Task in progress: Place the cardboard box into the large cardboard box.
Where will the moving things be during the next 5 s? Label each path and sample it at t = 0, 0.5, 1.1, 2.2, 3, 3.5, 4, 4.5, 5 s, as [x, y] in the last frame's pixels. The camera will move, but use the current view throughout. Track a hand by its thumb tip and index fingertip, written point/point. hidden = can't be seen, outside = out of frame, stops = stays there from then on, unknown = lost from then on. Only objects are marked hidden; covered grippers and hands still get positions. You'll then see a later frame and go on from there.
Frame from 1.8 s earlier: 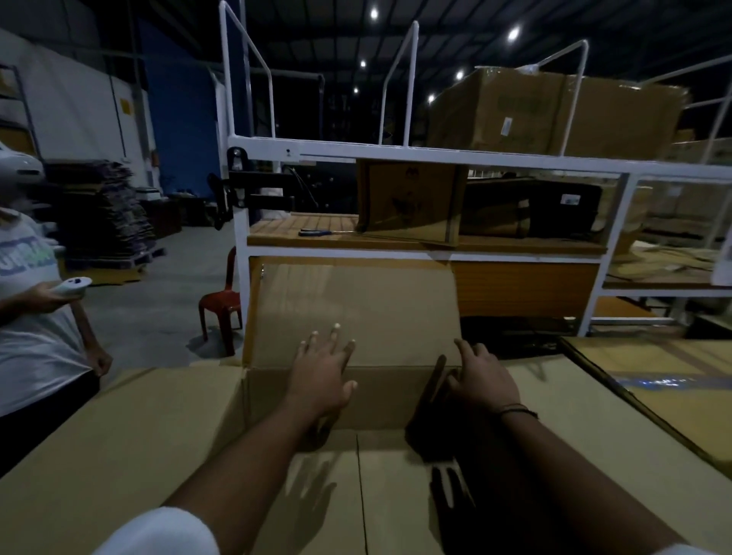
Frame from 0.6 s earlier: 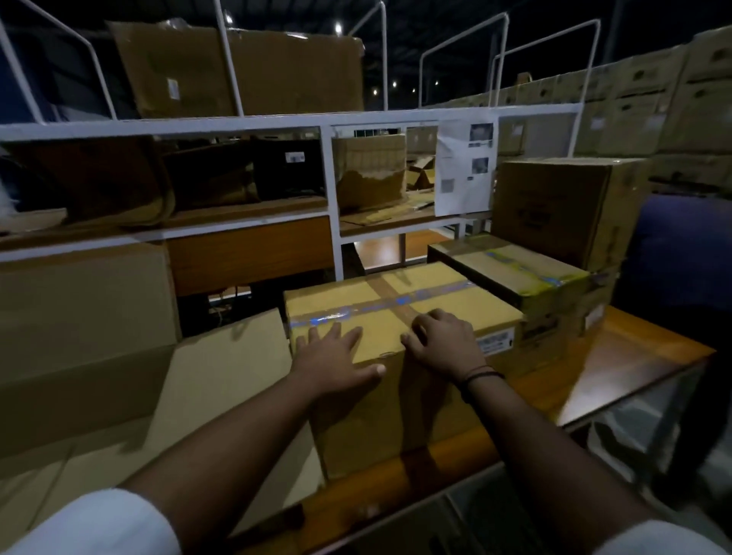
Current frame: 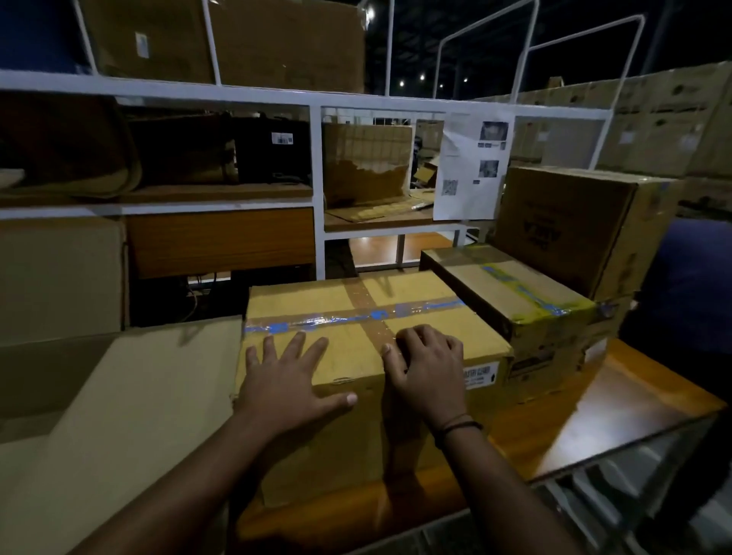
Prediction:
yellowish cardboard box with brown tape: [366, 372] [375, 365] [388, 367] [392, 365] [391, 322] [411, 379] [397, 358] [380, 346] [377, 354]
left hand: [354, 394]/[322, 331] [359, 394]/[321, 329] [377, 391]/[329, 350] [346, 426]/[280, 390] [310, 346]/[255, 318] [297, 317]/[222, 290] [300, 323]/[235, 292] [326, 332]/[285, 308] [319, 342]/[263, 319]
right hand: [390, 345]/[397, 345] [419, 347]/[424, 337] [430, 370]/[440, 340] [454, 406]/[492, 347] [470, 309]/[487, 281] [483, 275]/[511, 250] [455, 294]/[483, 260] [421, 310]/[436, 281] [416, 315]/[426, 287]

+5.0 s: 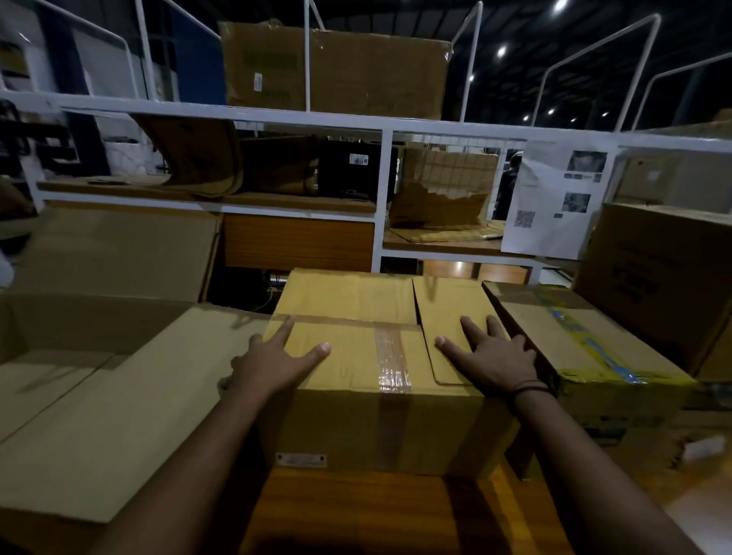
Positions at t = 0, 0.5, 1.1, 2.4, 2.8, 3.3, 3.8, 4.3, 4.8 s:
yellowish cardboard box with brown tape: [387, 372] [376, 385] [376, 387] [386, 376] [394, 372] [395, 376] [397, 367] [397, 372] [406, 388]
left hand: [330, 344]/[292, 314] [303, 351]/[264, 322] [324, 345]/[307, 319] [390, 338]/[379, 307] [406, 300]/[371, 280] [427, 428]/[403, 361] [418, 393]/[391, 366] [312, 337]/[274, 335] [345, 356]/[322, 346]
right hand: [439, 342]/[463, 318] [425, 347]/[448, 328] [411, 342]/[427, 341] [423, 322]/[429, 308] [427, 263]/[433, 283] [415, 427]/[415, 368] [403, 419]/[415, 387] [404, 408]/[410, 380] [423, 434]/[438, 417]

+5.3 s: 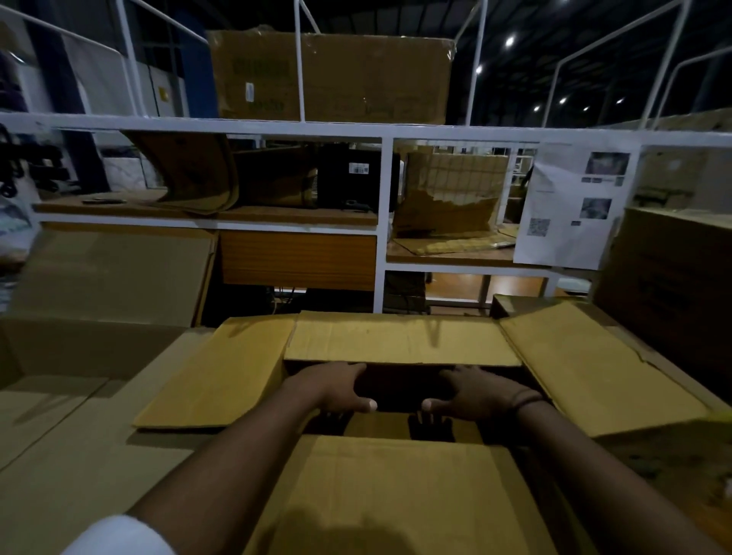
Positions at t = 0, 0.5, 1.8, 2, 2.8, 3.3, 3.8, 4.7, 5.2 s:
yellowish cardboard box with brown tape: [400, 423] [392, 400] [391, 411] [401, 414] [403, 402] [388, 421] [343, 417] [385, 411] [396, 413]
left hand: [376, 402]/[365, 364] [363, 342]/[358, 299] [383, 385]/[370, 364] [389, 403]/[376, 396] [369, 392]/[358, 429] [362, 430]/[364, 409] [335, 408]/[336, 374] [327, 431]/[283, 373] [337, 423]/[287, 358]
right hand: [420, 400]/[432, 382] [419, 324]/[432, 290] [420, 345]/[437, 314] [412, 376]/[425, 351] [414, 409]/[427, 426] outside/[381, 444] [393, 427]/[412, 388] [467, 458]/[536, 399] [474, 445]/[542, 385]

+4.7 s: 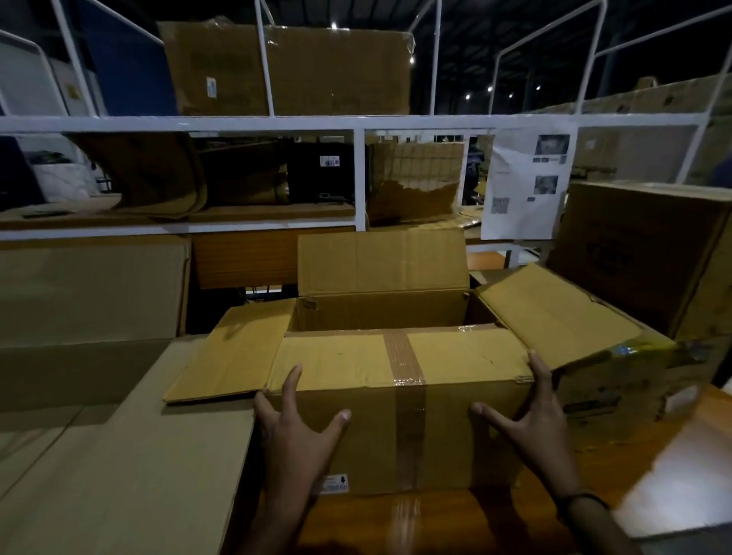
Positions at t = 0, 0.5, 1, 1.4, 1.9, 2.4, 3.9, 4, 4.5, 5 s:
yellowish cardboard box with brown tape: [398, 383] [413, 382] [432, 367] [444, 331] [408, 268] [134, 285] outside outside outside outside
left hand: [347, 411]/[295, 364] [361, 399]/[305, 347] [362, 343]/[303, 287] [361, 297]/[294, 223] [310, 232]/[232, 146] outside outside outside outside outside
right hand: [475, 412]/[526, 352] [483, 398]/[530, 338] [510, 335]/[557, 282] [545, 289]/[595, 236] [516, 228]/[569, 183] [279, 235]/[367, 186] outside outside outside outside

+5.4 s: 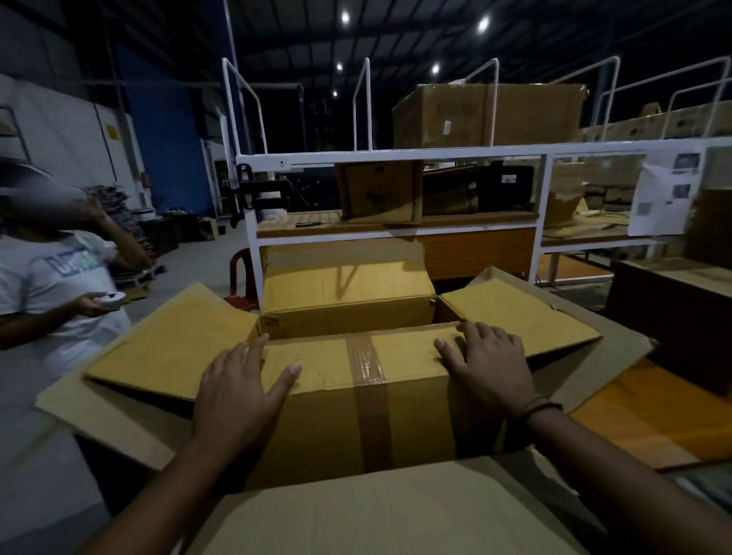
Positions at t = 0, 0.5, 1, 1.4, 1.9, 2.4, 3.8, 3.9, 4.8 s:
yellowish cardboard box with brown tape: [366, 383] [359, 376] [358, 378] [352, 372] [350, 377] [348, 379] [395, 363] stops
left hand: [293, 363]/[263, 339] [293, 344]/[259, 321] [309, 332]/[290, 318] [286, 287]/[260, 315] [315, 465]/[327, 385] [323, 428]/[322, 395] [575, 313]/[547, 268] [614, 305]/[583, 258] outside/[708, 268]
right hand: [443, 338]/[457, 325] [436, 331]/[454, 316] [425, 325]/[442, 311] [426, 258]/[448, 282] [412, 440]/[405, 373] [397, 418]/[405, 371] [576, 312]/[571, 273] [602, 310]/[603, 273] outside

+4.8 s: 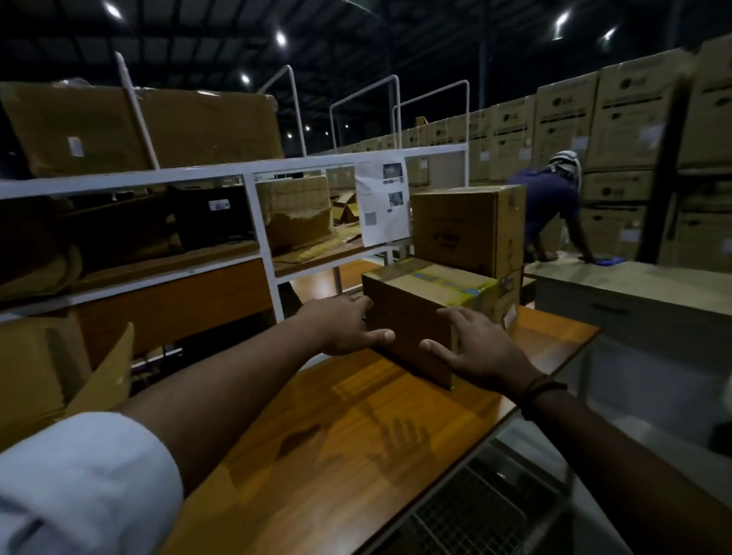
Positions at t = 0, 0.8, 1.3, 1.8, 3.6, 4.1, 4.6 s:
small cardboard box with yellow and blue tape: [429, 315] [432, 306] [434, 303] [435, 298] [383, 331] [387, 331] [391, 330]
left hand: [392, 334]/[369, 296] [409, 290]/[389, 274] [403, 278]/[386, 272] [396, 274]/[380, 268] [354, 374]/[320, 366] unknown
right hand: [422, 339]/[438, 307] [429, 309]/[435, 285] [446, 316]/[444, 299] [460, 315]/[455, 297] [438, 325]/[444, 320] unknown

